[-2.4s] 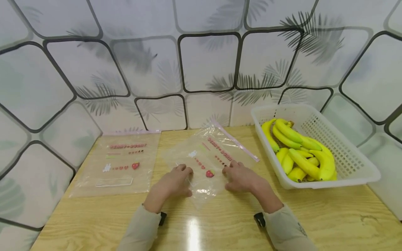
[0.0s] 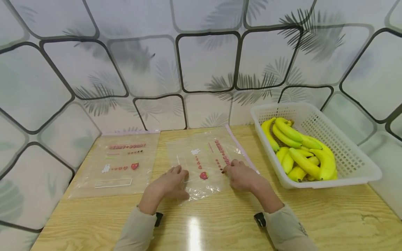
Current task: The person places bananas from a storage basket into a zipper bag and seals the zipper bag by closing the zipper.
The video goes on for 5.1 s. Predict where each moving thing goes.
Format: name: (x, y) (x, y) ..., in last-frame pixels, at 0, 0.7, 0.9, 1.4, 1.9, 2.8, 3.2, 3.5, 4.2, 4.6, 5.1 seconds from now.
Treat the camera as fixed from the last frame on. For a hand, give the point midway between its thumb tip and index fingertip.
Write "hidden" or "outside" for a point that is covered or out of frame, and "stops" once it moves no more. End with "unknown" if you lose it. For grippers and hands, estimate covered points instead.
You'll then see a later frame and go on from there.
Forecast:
clear zipper bag with pink zip: (209, 161) (208, 161) (207, 161) (206, 161) (205, 160) (203, 160) (202, 161) (203, 161) (204, 161) (204, 161) (200, 161)
left hand: (188, 185) (185, 183) (183, 182) (183, 183) (179, 182) (181, 180) (204, 171) (220, 163) (230, 166) (235, 166) (233, 168)
right hand: (227, 175) (227, 178) (227, 178) (227, 179) (226, 180) (226, 178) (232, 167) (243, 170) (250, 168) stops

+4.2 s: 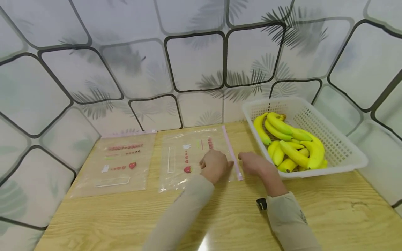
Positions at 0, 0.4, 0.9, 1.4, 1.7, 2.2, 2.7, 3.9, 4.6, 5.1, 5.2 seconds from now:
clear zipper bag with pink zip: (198, 158) (198, 157) (193, 158) (192, 156) (192, 154) (189, 155) stops
left hand: (224, 162) (228, 161) (226, 164) (223, 167) (218, 167) (212, 164) (213, 169) (218, 160) (215, 161) stops
right hand: (242, 162) (242, 162) (242, 161) (239, 162) (235, 160) (227, 155) (224, 157) stops

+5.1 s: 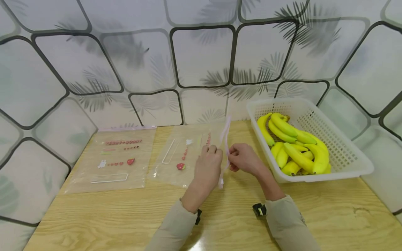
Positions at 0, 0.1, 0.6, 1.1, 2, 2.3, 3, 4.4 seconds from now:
left hand: (217, 160) (217, 160) (217, 159) (217, 160) (214, 151) (204, 144) (215, 154) (200, 140)

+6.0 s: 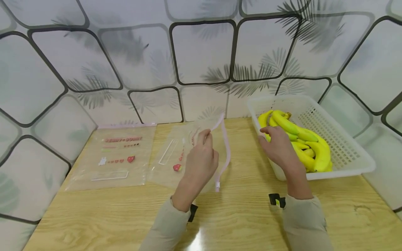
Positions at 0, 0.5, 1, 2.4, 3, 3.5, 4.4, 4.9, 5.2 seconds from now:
yellow banana: (301, 156) (300, 155) (299, 152) (288, 137) (288, 128) (274, 125) (249, 133) (244, 136) (243, 134)
left hand: (211, 142) (211, 143) (211, 143) (210, 142) (210, 142) (209, 142) (207, 139) (206, 136) (201, 135)
right hand: (260, 133) (277, 142) (288, 156) (297, 118) (299, 112) (285, 112) (262, 122) (256, 123) (259, 122)

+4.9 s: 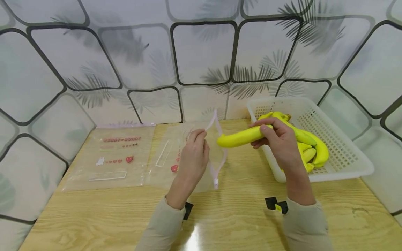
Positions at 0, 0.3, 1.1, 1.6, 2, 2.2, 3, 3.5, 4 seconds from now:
yellow banana: (244, 137) (243, 136) (236, 141) (236, 142) (236, 141) (235, 141) (223, 152) (223, 152) (208, 164)
left hand: (206, 137) (201, 136) (196, 138) (193, 142) (199, 140) (201, 140) (196, 134) stops
right hand: (256, 125) (259, 124) (247, 129) (246, 130) (246, 130) (244, 130) (236, 146) (231, 143) (230, 144)

